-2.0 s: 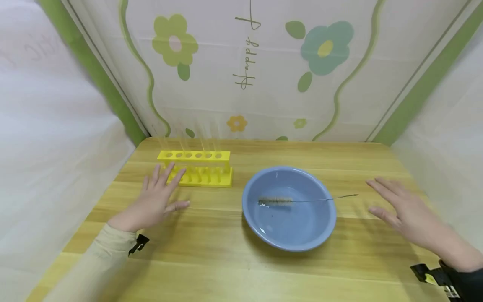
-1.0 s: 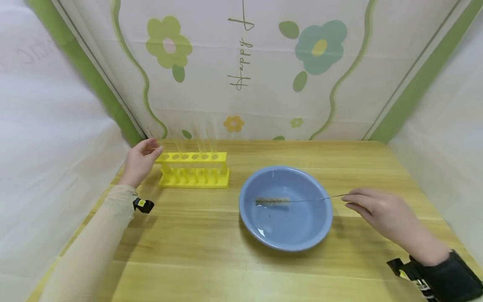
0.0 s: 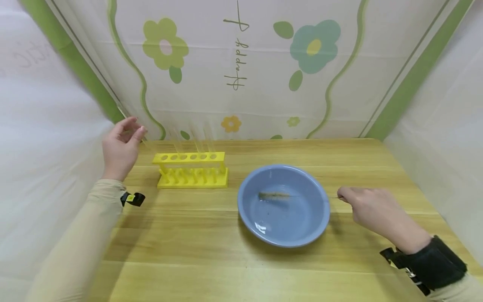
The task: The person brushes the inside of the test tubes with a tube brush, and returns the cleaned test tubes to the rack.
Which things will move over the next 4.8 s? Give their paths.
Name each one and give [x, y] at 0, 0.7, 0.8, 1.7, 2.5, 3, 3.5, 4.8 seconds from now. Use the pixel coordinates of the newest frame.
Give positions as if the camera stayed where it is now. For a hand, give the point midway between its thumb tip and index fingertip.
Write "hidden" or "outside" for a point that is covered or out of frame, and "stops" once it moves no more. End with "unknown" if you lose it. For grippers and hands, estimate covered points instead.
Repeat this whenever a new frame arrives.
clear glass test tube: [139, 131] [200, 178] [205, 184] [218, 186] [224, 182] [231, 183] [237, 184] [246, 191]
wire-handled tube brush: [303, 197] [304, 192] [303, 194] [298, 202] [293, 201] [290, 199] [287, 197] [268, 197]
left hand: [139, 123] [207, 180] [212, 186] [221, 186] [233, 185] [239, 182] [244, 182] [260, 192]
right hand: [346, 199] [352, 211] [352, 213] [353, 221] [347, 221] [344, 218] [339, 215] [321, 214]

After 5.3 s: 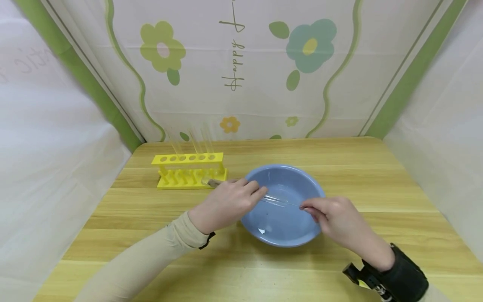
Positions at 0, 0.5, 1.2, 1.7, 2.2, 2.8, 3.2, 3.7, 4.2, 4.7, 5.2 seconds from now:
wire-handled tube brush: [255, 195] [250, 193] [247, 189] [250, 189] [249, 190] [249, 191] [249, 190] stops
left hand: [259, 193] [260, 192] [258, 189] [258, 189] [256, 190] [254, 188] [254, 188] [254, 186] stops
right hand: [304, 211] [297, 210] [303, 196] [309, 193] [311, 200] [311, 208] [309, 210] [308, 210] [309, 210] stops

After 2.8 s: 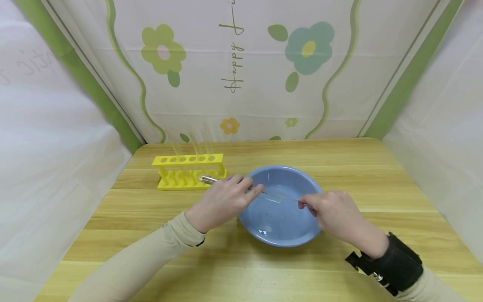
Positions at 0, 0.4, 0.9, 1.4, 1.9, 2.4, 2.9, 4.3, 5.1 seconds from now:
clear glass test tube: [240, 189] [240, 188] [240, 187] [240, 187] [240, 186] [238, 186] [232, 182] [228, 181] [225, 183]
wire-handled tube brush: [248, 191] [249, 190] [250, 190] [250, 189] [251, 189] [252, 189] [258, 187] [268, 189] [273, 191]
left hand: [253, 189] [253, 188] [253, 186] [253, 186] [254, 185] [251, 184] [245, 183] [241, 184] [240, 187]
right hand: [309, 208] [307, 209] [306, 210] [308, 209] [308, 208] [310, 207] [313, 204] [326, 197] [332, 196]

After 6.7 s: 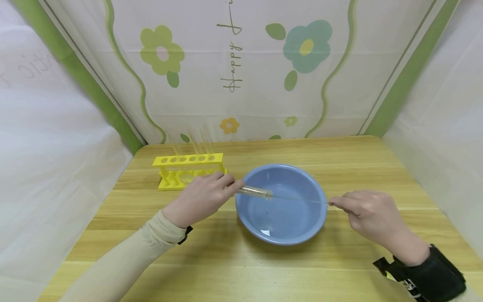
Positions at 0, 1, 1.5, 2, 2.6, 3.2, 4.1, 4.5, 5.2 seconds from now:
clear glass test tube: [222, 185] [223, 187] [239, 195] [242, 191] [245, 186] [243, 185] [237, 183] [231, 180] [228, 180]
wire-handled tube brush: [281, 197] [276, 200] [254, 198] [248, 193] [250, 189] [249, 189] [246, 186] [256, 187] [264, 186]
left hand: [235, 187] [240, 188] [256, 194] [259, 191] [262, 188] [260, 186] [250, 183] [244, 182] [239, 182]
right hand: [336, 204] [326, 208] [310, 210] [299, 216] [302, 221] [305, 219] [301, 208] [309, 204] [321, 193]

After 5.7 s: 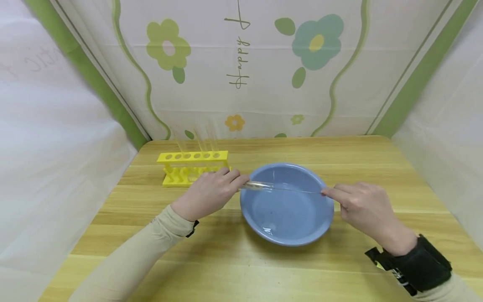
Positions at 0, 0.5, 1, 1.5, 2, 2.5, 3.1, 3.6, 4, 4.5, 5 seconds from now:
clear glass test tube: [231, 180] [230, 181] [229, 182] [229, 183] [227, 184] [226, 185] [228, 185] [240, 191] [243, 192] [244, 188] [246, 187]
wire-handled tube brush: [275, 188] [279, 189] [283, 189] [286, 191] [286, 194] [286, 200] [282, 198] [267, 198] [257, 195] [249, 190] [251, 189]
left hand: [243, 185] [242, 186] [242, 187] [243, 188] [241, 187] [240, 186] [241, 184] [252, 190] [255, 191] [261, 190] [263, 188]
right hand: [336, 193] [341, 191] [348, 191] [353, 192] [353, 198] [344, 209] [336, 211] [320, 212] [311, 214] [301, 217] [305, 224]

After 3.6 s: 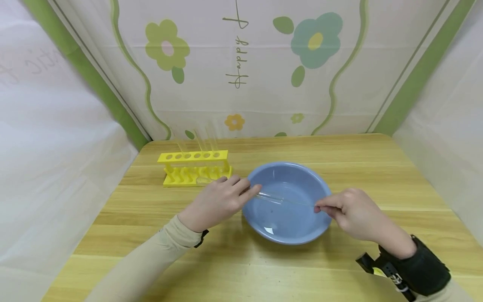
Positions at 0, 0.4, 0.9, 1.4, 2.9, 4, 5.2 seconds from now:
wire-handled tube brush: [266, 197] [257, 194] [248, 189] [250, 188] [250, 191] [263, 191] [276, 192]
left hand: [252, 190] [255, 190] [260, 189] [263, 187] [249, 188] [246, 191] [244, 192]
right hand: [320, 211] [311, 213] [301, 216] [304, 223] [313, 195] [318, 196] [340, 194]

